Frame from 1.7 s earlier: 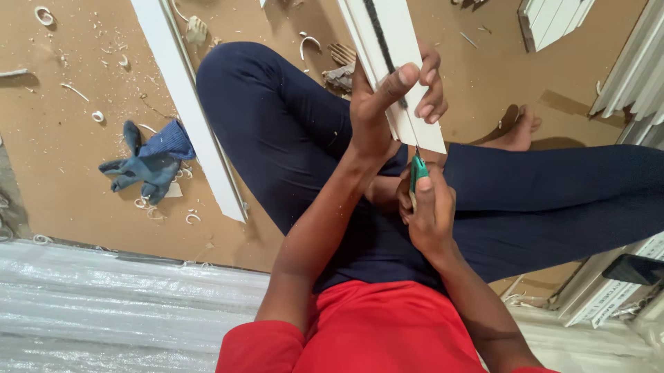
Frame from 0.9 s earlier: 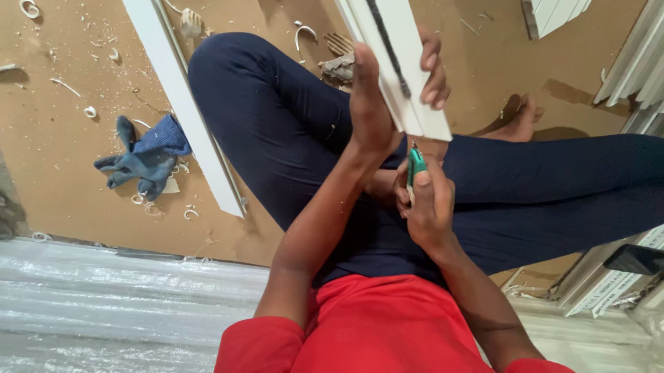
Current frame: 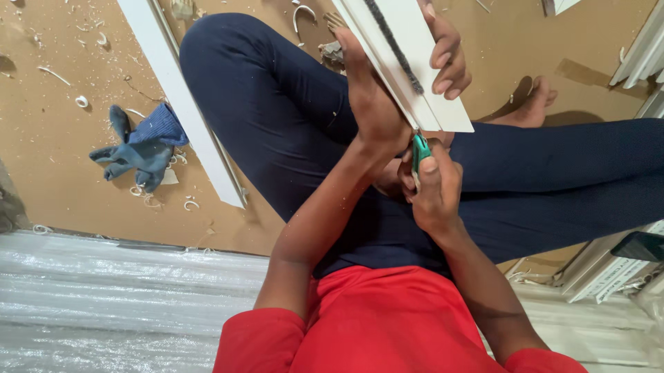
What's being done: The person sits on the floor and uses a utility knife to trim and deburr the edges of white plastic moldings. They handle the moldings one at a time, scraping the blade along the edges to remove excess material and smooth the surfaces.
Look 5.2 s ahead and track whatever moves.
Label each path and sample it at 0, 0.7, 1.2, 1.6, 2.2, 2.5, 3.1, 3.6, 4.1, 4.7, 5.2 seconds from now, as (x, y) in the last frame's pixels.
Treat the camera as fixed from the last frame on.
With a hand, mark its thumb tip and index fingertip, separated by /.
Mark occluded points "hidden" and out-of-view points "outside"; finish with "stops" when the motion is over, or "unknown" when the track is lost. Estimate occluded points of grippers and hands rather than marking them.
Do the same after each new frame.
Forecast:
white plastic molding with black strip: (402, 50) (402, 52) (403, 54) (405, 56) (428, 3) outside outside (447, 17) (430, 25) (434, 31) (438, 34)
green utility knife: (420, 153) (418, 153) (419, 154) (421, 154) (445, 138) (442, 128) (431, 105) (440, 161) (429, 147) stops
left hand: (326, 40)/(432, 29) (326, 42)/(434, 26) (327, 44)/(435, 28) (328, 43)/(441, 26) (379, 19)/(449, 20) (380, 19)/(458, 24) (370, 28)/(446, 9) (414, 45)/outside (386, 29)/outside (383, 26)/(468, 42) (387, 31)/outside
right hand: (432, 158)/(406, 161) (431, 158)/(406, 161) (431, 159)/(406, 161) (433, 158)/(407, 158) (434, 148)/(434, 152) (461, 132)/(431, 132) (441, 115)/(419, 109) (454, 174)/(426, 166) (445, 153)/(412, 153) (445, 151)/(413, 155) (444, 150)/(413, 149)

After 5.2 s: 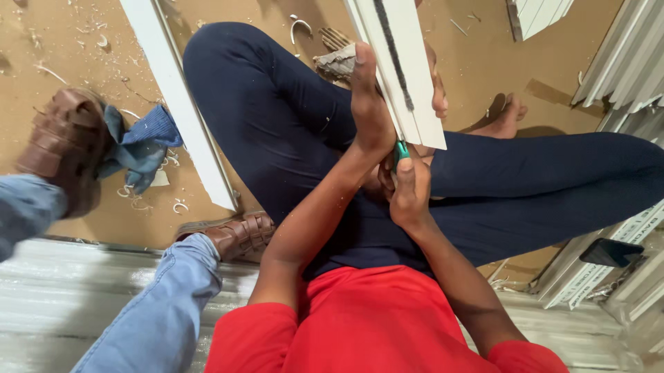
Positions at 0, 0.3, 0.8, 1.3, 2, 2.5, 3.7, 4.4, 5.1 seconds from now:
white plastic molding with black strip: (397, 58) (399, 58) (394, 58) (396, 50) outside outside outside outside outside
green utility knife: (400, 155) (405, 165) (401, 164) (402, 164) (411, 152) hidden (402, 152) (421, 171) (418, 178)
left hand: (353, 55)/(419, 5) (353, 56)/(435, 24) (348, 57)/outside (350, 51)/outside (356, 20)/outside (363, 74)/outside (357, 24)/outside (375, 25)/outside (374, 25)/outside
right hand: (411, 161)/(386, 161) (418, 173)/(390, 170) (414, 171)/(386, 167) (412, 170)/(387, 169) (422, 166)/(394, 165) (430, 138)/(399, 134) (414, 166)/(396, 144) (435, 179)/(409, 180) (439, 172)/(402, 175)

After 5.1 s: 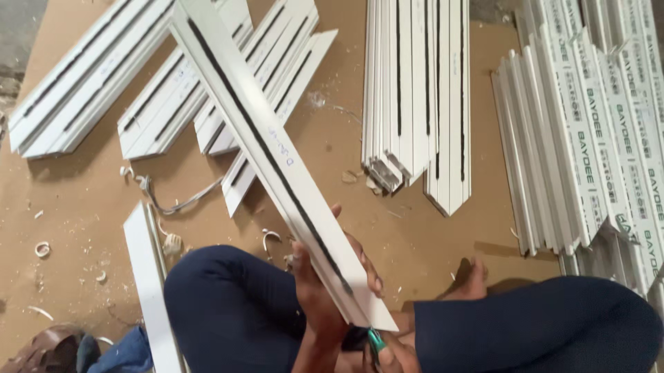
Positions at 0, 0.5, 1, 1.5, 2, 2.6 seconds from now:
green utility knife: (376, 343) (367, 334) (370, 328) (363, 323) (355, 319) (370, 325)
left hand: (293, 244)/(336, 204) (287, 242)/(330, 204) (290, 244)/(328, 205) (290, 243)/(323, 208) (290, 238)/(318, 206) (283, 234)/(321, 200)
right hand: (386, 331)/(365, 344) (379, 339)/(364, 355) (376, 335)/(361, 331) (366, 336)/(360, 321) (357, 335)/(366, 317) (370, 338)/(363, 318)

